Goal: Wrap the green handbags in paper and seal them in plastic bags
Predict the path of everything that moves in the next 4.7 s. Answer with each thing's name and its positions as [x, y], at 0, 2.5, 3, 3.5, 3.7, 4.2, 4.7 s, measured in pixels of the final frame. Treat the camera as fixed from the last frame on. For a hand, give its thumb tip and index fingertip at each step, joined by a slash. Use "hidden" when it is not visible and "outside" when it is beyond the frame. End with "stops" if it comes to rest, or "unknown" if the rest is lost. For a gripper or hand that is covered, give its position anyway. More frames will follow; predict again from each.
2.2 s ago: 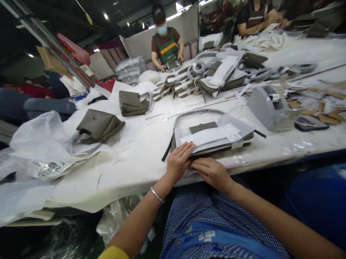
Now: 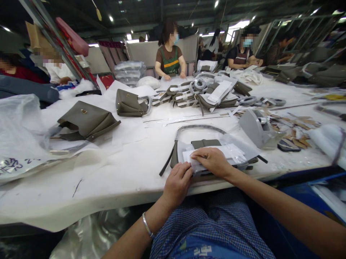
piece of clear tape: hidden hidden hidden hidden [283, 164] [209, 172] [190, 165]
right hand: [193, 156]/[192, 158] [306, 134]/[300, 139] [293, 148]/[286, 148] [311, 154]/[300, 153] [287, 163]/[277, 160] [208, 174]/[212, 169] [195, 168]/[193, 163]

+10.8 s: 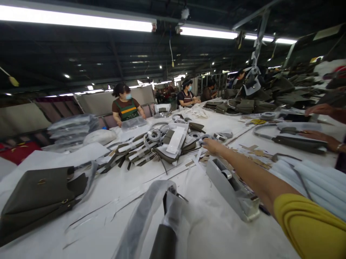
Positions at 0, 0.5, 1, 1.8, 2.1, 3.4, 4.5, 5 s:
coiled strap in white wrapping: [208, 142] [206, 138] [197, 187] hidden hidden hidden hidden hidden
right hand: [204, 146]/[202, 141] [201, 142]/[202, 141] [204, 198]/[198, 187] unknown

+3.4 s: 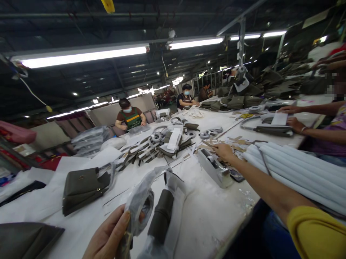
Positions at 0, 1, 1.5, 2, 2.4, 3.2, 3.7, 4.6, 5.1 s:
green handbag wrapped in white paper: [161, 219] outside [158, 242] [161, 223] outside outside outside outside outside
coiled strap in white wrapping: [142, 212] [138, 233] [142, 226] hidden hidden hidden hidden [142, 236] [138, 237]
small brown and white paper strip: [215, 147] [147, 222] [133, 210] [133, 205] [137, 216] [143, 222] [140, 226] [141, 224] [139, 220]
left hand: [131, 210]/[137, 205] [134, 219]/[140, 230] [142, 223]/[147, 211] [135, 213]/[122, 189] [136, 224]/[139, 219] [139, 231]/[142, 218] [133, 241]/[141, 226] [141, 232]/[142, 216] [139, 227]/[139, 212]
right hand: [213, 148]/[213, 149] [148, 229]/[146, 220] [146, 217]/[146, 214] [141, 215]/[144, 212] [158, 208]/[150, 210] [146, 224]/[152, 224] [140, 231]/[154, 223] [165, 208]/[162, 204] [218, 163]/[220, 168]

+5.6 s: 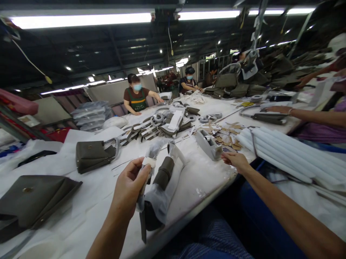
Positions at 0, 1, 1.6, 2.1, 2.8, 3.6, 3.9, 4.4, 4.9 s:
green handbag wrapped in white paper: [161, 187] [156, 197] [155, 197] [160, 193] [161, 185] [161, 181] stops
coiled strap in white wrapping: [150, 171] hidden hidden [156, 171] [152, 169] [158, 167] stops
small brown and white paper strip: [149, 163] [155, 164] [156, 165] [153, 167] [147, 167] [153, 161] stops
short strip of clear tape: [223, 155] [156, 162] [157, 164] hidden hidden hidden hidden hidden hidden
brown hang tag with string: hidden hidden hidden hidden hidden [230, 138] [232, 133] [205, 179] [200, 183]
left hand: [151, 165]/[148, 160] [155, 170]/[152, 164] [150, 163]/[151, 167] [150, 163]/[150, 166] [145, 162]/[143, 162] unknown
right hand: [219, 152]/[222, 156] [156, 167]/[159, 142] [155, 168]/[160, 143] [158, 172]/[154, 145] [177, 164]/[173, 145] [231, 136]/[229, 138] [227, 125]/[227, 128] [212, 159]/[205, 151] [201, 177]/[196, 163]

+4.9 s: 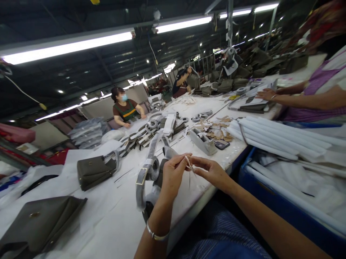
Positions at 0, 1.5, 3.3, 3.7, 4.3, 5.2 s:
brown hang tag with string: [192, 175] [188, 195] [141, 200] [142, 204] [125, 219] hidden
left hand: [188, 157]/[191, 153] [170, 169]/[169, 156] [128, 201]/[136, 188] [140, 210]/[136, 193] [130, 219]/[129, 220] [171, 236]/[174, 227]
right hand: [192, 169]/[188, 159] [182, 177]/[178, 174] [138, 202]/[139, 203] [141, 206]/[124, 182] [140, 200]/[131, 200] [136, 200]/[130, 193]

